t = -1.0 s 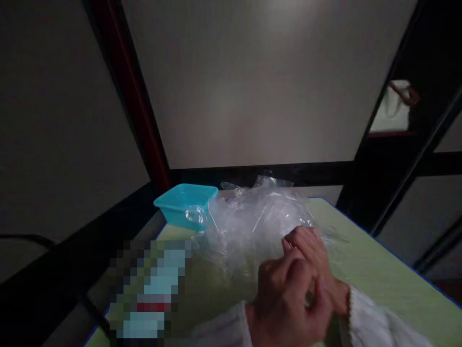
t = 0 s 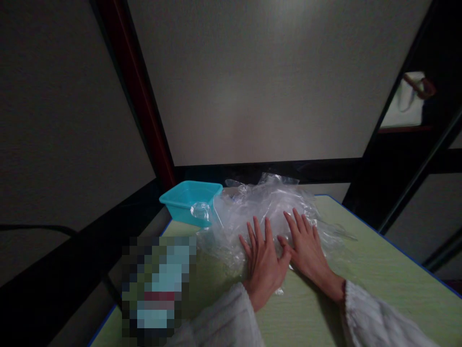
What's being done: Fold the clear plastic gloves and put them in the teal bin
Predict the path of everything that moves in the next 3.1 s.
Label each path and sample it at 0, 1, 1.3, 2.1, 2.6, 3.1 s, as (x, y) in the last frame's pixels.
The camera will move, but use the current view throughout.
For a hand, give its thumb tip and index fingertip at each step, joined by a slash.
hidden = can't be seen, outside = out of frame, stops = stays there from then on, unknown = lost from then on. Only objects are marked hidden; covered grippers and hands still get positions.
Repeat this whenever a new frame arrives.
left hand: (282, 246)/(266, 221) (272, 253)/(267, 223) (272, 253)/(266, 225) (267, 269)/(254, 240) (271, 258)/(260, 231) (272, 256)/(263, 222)
right hand: (282, 234)/(283, 214) (294, 228)/(282, 218) (303, 228)/(291, 218) (297, 254)/(277, 251) (287, 258)/(276, 258) (280, 249)/(271, 242)

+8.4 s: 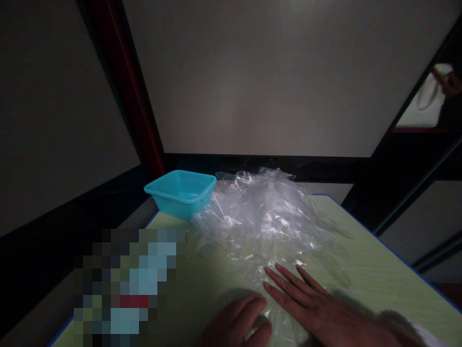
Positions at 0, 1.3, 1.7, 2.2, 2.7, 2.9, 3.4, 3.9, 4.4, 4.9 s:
clear plastic glove: (278, 304) (288, 328) (288, 327) (282, 321) (288, 310) (287, 310) (282, 320) (288, 315) (284, 314) (279, 321)
right hand: outside/(264, 288) outside/(261, 278) outside/(265, 272) outside/(268, 270) (358, 346)/(310, 264) (331, 282)/(309, 246) (275, 321)/(259, 273) (282, 271)/(273, 238) (284, 257)/(280, 231) (278, 311)/(262, 265)

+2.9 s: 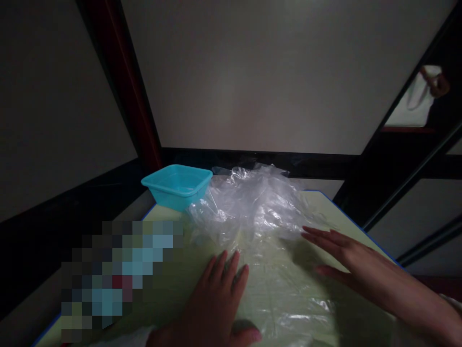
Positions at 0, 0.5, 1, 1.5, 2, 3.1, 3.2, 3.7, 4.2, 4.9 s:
clear plastic glove: (274, 292) (268, 300) (275, 297) (272, 296) (266, 300) (272, 310) (274, 310) (283, 318) stops
left hand: (249, 335)/(248, 271) (253, 321)/(260, 271) (253, 317)/(257, 267) (243, 285)/(240, 244) (251, 311)/(254, 264) (239, 305)/(245, 255) (240, 305)/(246, 257) (260, 340)/(283, 304) outside/(282, 306) outside/(281, 304)
right hand: (314, 267)/(297, 236) (262, 300)/(250, 260) (271, 259)/(265, 230) (274, 247)/(272, 223) (264, 292)/(252, 253) (321, 327)/(283, 256) (314, 304)/(286, 262) (299, 310)/(304, 330) outside outside

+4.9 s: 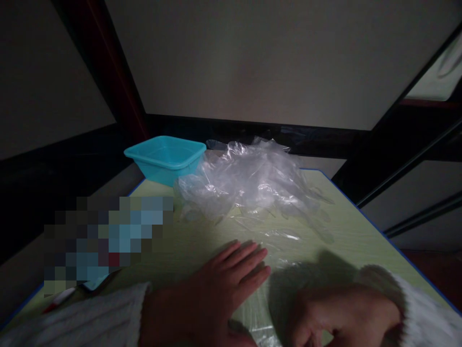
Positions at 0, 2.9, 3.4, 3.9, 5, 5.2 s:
clear plastic glove: (276, 287) (269, 270) (268, 273) (271, 275) (258, 270) (262, 267)
left hand: outside/(272, 274) (234, 263)/(249, 241) (241, 273)/(252, 254) (247, 295)/(268, 270) (209, 212)/(263, 234) (205, 206)/(255, 226)

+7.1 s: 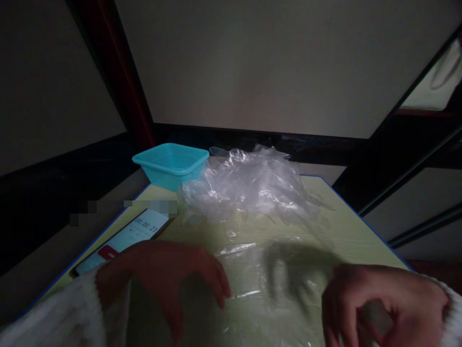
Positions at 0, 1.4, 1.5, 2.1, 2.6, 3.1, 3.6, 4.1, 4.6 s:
clear plastic glove: (267, 289) (262, 295) (262, 295) (264, 303) (256, 299) (251, 299) (254, 291) (251, 282) (247, 275)
left hand: (199, 336)/(230, 314) (237, 267)/(260, 232) (238, 268)/(263, 235) (239, 279)/(269, 257) (240, 268)/(259, 240) (228, 260)/(249, 230) (223, 248)/(237, 224) (222, 236)/(227, 233) (215, 233)/(221, 238)

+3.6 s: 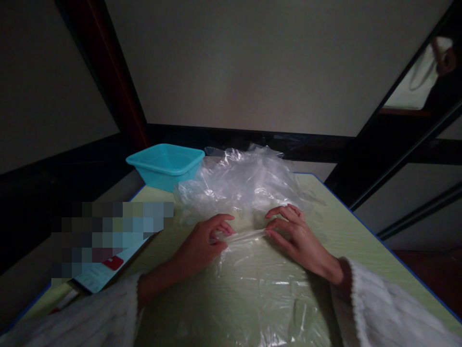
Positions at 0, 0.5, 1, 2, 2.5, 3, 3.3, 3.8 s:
clear plastic glove: (253, 284) (249, 277) (245, 269) (245, 253) (248, 251) (248, 247) (250, 250) (250, 250)
left hand: (221, 245)/(235, 222) (220, 233)/(225, 231) (213, 231)/(219, 236) (205, 234)/(211, 241) (204, 233)/(212, 242) (191, 231)/(208, 229) (226, 257)/(242, 234) (234, 280)/(242, 235)
right hand: (268, 231)/(266, 235) (270, 226)/(268, 229) (270, 230)/(265, 236) (280, 269)/(284, 282) (262, 285)/(243, 243) (269, 293)/(246, 246) (267, 291)/(244, 241) (273, 292)/(246, 254)

